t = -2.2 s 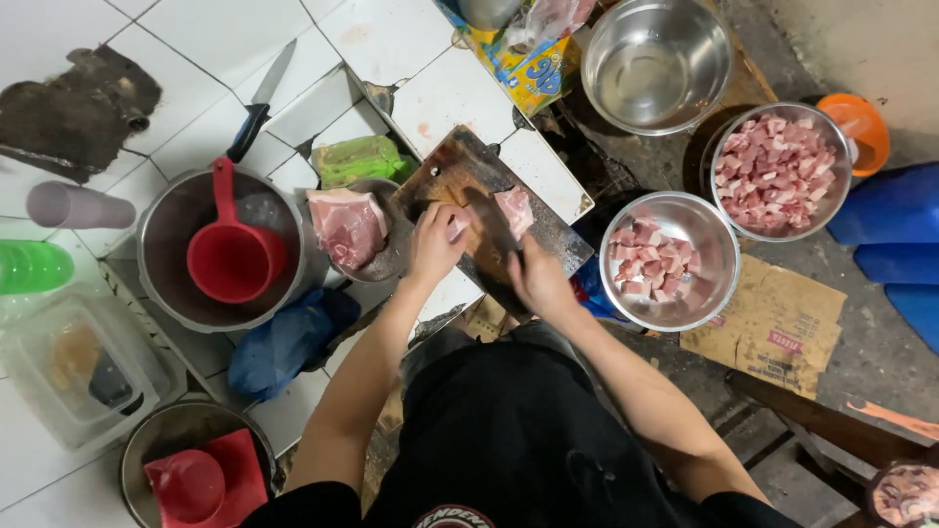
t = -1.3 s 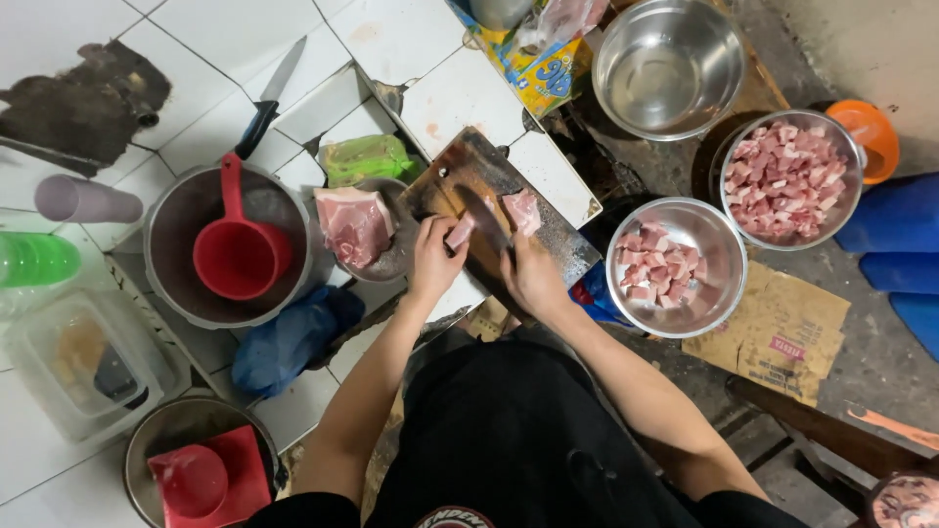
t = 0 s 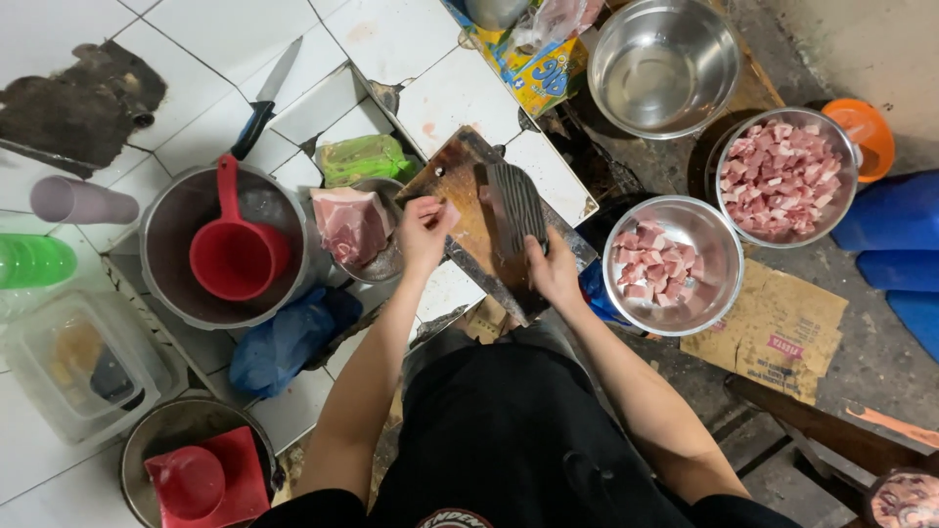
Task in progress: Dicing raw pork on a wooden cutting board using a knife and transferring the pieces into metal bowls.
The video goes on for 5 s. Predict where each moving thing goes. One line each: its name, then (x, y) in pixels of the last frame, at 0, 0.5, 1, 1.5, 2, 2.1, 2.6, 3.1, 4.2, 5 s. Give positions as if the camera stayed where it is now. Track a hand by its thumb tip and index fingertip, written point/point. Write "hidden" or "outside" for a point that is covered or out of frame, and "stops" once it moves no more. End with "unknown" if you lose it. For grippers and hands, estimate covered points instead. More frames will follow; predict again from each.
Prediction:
cleaver with dark ridged blade: (516, 210) (548, 216) (564, 222) (554, 278) (523, 237) (527, 248) (553, 278) (712, 315) (517, 200) (531, 226)
small pork strip: (445, 216) (463, 215) (490, 199) (514, 244) (488, 193) (487, 206) (512, 235) (675, 237) hidden hidden
flat pork chunk: (520, 207) (520, 207) (520, 207) (520, 207) (520, 207) (520, 207) (520, 207) (520, 207) (498, 212) (478, 203)
left hand: (452, 207)/(433, 201) (466, 232)/(465, 207) (483, 210)/(486, 200) (542, 255)/(526, 238) (498, 206)/(498, 187) (493, 218)/(493, 200) (531, 253)/(522, 222) (649, 277)/(670, 246) (509, 222)/(499, 199) (475, 204)/(468, 178)
right hand: (525, 235)/(527, 250) (563, 238)/(562, 255) (582, 253)/(583, 272) (569, 302)/(574, 310) (532, 255)/(532, 255) (537, 265)/(538, 272) (567, 303)/(571, 292) (705, 346)/(708, 360) (525, 235)/(533, 235) (549, 257)/(557, 250)

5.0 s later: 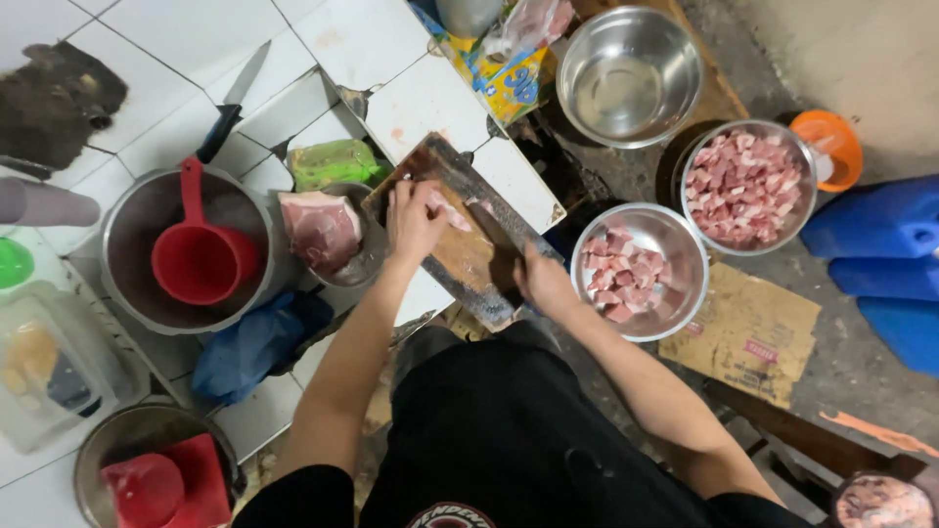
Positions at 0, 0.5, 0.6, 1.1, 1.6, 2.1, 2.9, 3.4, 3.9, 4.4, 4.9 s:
cleaver with dark ridged blade: (497, 235) (467, 239) (461, 249) (442, 232) (485, 260) (660, 308) (490, 244) (478, 231) (479, 240) (488, 265) (484, 227)
flat pork chunk: (448, 211) (483, 215) (483, 215) (483, 215) (483, 215) (483, 215) (462, 233) (454, 223) (436, 223) (451, 209) (451, 209)
left hand: (443, 213)/(435, 188) (446, 250)/(435, 234) (442, 247)/(435, 237) (432, 245)/(421, 231) (459, 236)/(451, 218) (628, 294)/(637, 257) (472, 242)/(467, 228) (459, 234)/(454, 226) (441, 234)/(432, 228) (407, 220)/(397, 218) (426, 227)/(418, 221)
right hand: (514, 266)/(523, 259) (480, 273)/(487, 264) (471, 279)/(480, 273) (454, 264)/(460, 259) (495, 282)/(497, 291) (654, 335)/(659, 340) (498, 278)/(505, 275) (483, 260)/(490, 251) (487, 269)/(492, 247) (502, 294)/(508, 291) (491, 257)/(496, 256)

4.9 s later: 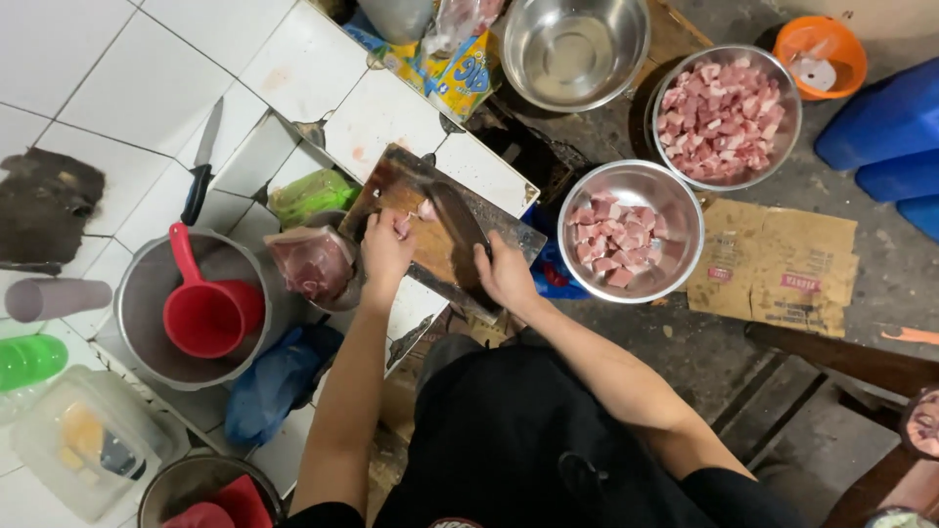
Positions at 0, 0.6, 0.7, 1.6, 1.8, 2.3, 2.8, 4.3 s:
cleaver with dark ridged blade: (459, 221) (465, 232) (481, 231) (668, 266) (608, 256) (496, 249) (504, 246) (444, 194)
large pork slab: (310, 263) (310, 263) (310, 263) (310, 263) (322, 263) (331, 267) (312, 246) (437, 229)
flat pork chunk: (425, 210) (425, 210) (425, 210) (447, 210) hidden hidden hidden hidden
left hand: (408, 234)/(398, 231) (373, 243)/(361, 236) (391, 226)/(382, 210) (466, 226)/(465, 197) (316, 262)/(294, 219) (301, 242)/(304, 245) (288, 257)/(277, 253) (414, 244)/(391, 224)
right hand: (472, 248)/(480, 247) (484, 258)/(489, 251) (495, 249)/(497, 261) (672, 304)/(671, 318) (619, 293)/(625, 299) (521, 281)/(530, 281) (528, 276)/(536, 277) (461, 226)/(475, 220)

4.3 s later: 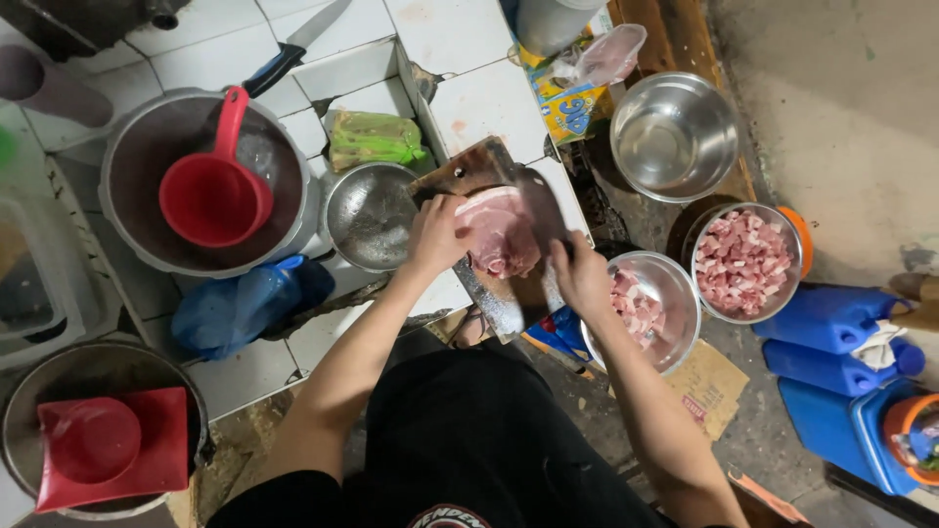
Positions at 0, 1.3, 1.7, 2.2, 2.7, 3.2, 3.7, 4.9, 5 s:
cleaver with dark ridged blade: (543, 210) (562, 249) (522, 227) (487, 180) (504, 209) (520, 257) (538, 300) (549, 306) (549, 305)
large pork slab: (497, 232) (498, 241) (498, 240) (488, 246) (494, 245) (496, 244) (495, 243) (331, 243) (345, 238)
left hand: (475, 235)/(465, 206) (499, 224)/(484, 213) (490, 226)/(486, 204) (477, 228)/(480, 206) (486, 227)/(480, 211) (484, 229)/(479, 213) (485, 223)/(470, 203) (346, 223)/(329, 213) (357, 225)/(340, 220)
right hand: (545, 245)/(556, 246) (562, 282)/(567, 289) (522, 263)/(531, 268) (498, 214)/(504, 217) (518, 240)/(529, 235) (533, 295)/(542, 294) (552, 337)/(561, 333) (564, 343)/(568, 346) (562, 343)/(569, 344)

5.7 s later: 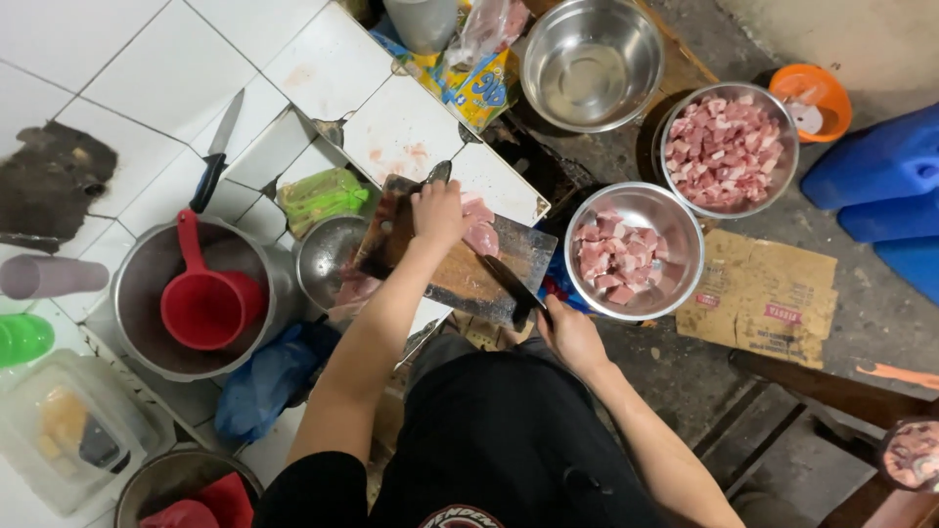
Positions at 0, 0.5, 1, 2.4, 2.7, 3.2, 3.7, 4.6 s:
cleaver with dark ridged blade: (511, 283) (510, 264) (439, 256) (456, 260) (431, 258) (398, 237) (443, 268) (416, 261)
half slice of pork: (477, 226) (453, 236) (449, 243) (460, 235) stops
fatty pork strip: hidden hidden hidden (415, 257) (408, 264) (408, 269) (398, 265) (397, 272)
left hand: (477, 217)/(457, 193) (446, 229)/(429, 233) (433, 256)/(415, 236) (416, 272)/(402, 260) (420, 271)/(404, 256) (417, 271)/(411, 258) (407, 271)/(393, 257) (405, 278)/(393, 269)
right hand: (539, 315)/(546, 313) (536, 296)/(545, 296) (445, 292)/(454, 273) (472, 289)/(482, 286) (451, 292)/(458, 284) (414, 263)/(422, 240) (469, 292)/(476, 281) (437, 288)/(446, 282)

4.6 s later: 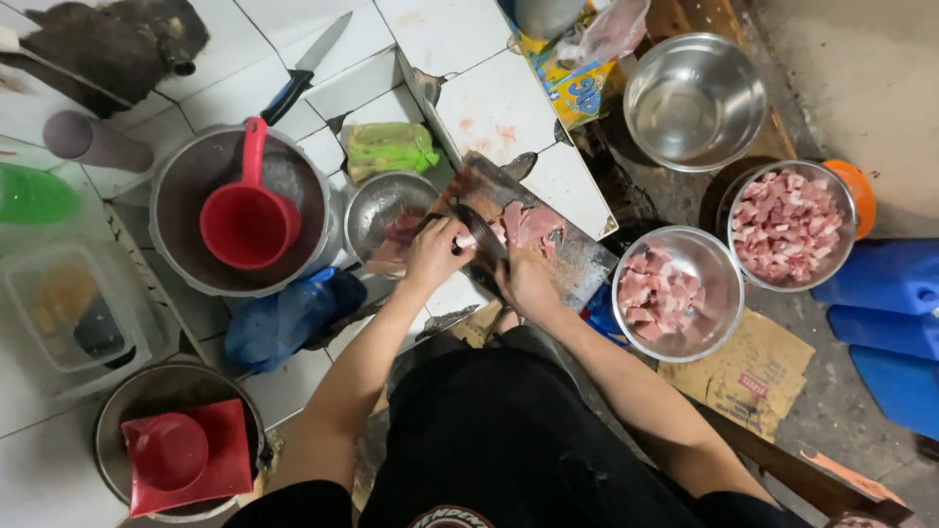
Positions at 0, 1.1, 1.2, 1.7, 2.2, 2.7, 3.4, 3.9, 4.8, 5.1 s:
cleaver with dark ridged blade: (481, 235) (528, 262) (528, 265) (672, 327) (666, 306) (541, 238) (536, 248) (549, 262) (491, 208) (503, 263)
fatty pork strip: (464, 241) (484, 239) (482, 238) (672, 284) hidden hidden hidden hidden hidden hidden
lean pork strip: hidden hidden hidden hidden hidden hidden (514, 221) (495, 227) (491, 234) (523, 255)
left hand: (469, 248)/(463, 236) (493, 259)/(486, 217) (490, 260)/(483, 219) (685, 309)/(693, 269) (526, 241)/(526, 208) (520, 244)/(517, 215) (516, 241)/(508, 216) (493, 240)/(487, 222) (479, 243)/(480, 239) (463, 213)/(453, 200)
right hand: (494, 268)/(504, 264) (532, 294)/(535, 300) (537, 290)/(535, 300) (668, 358)/(676, 348) (662, 345)/(665, 343) (545, 278)/(551, 278) (542, 286)/(549, 281) (561, 297)/(566, 298) (499, 253)/(505, 229) (531, 301)/(534, 284)

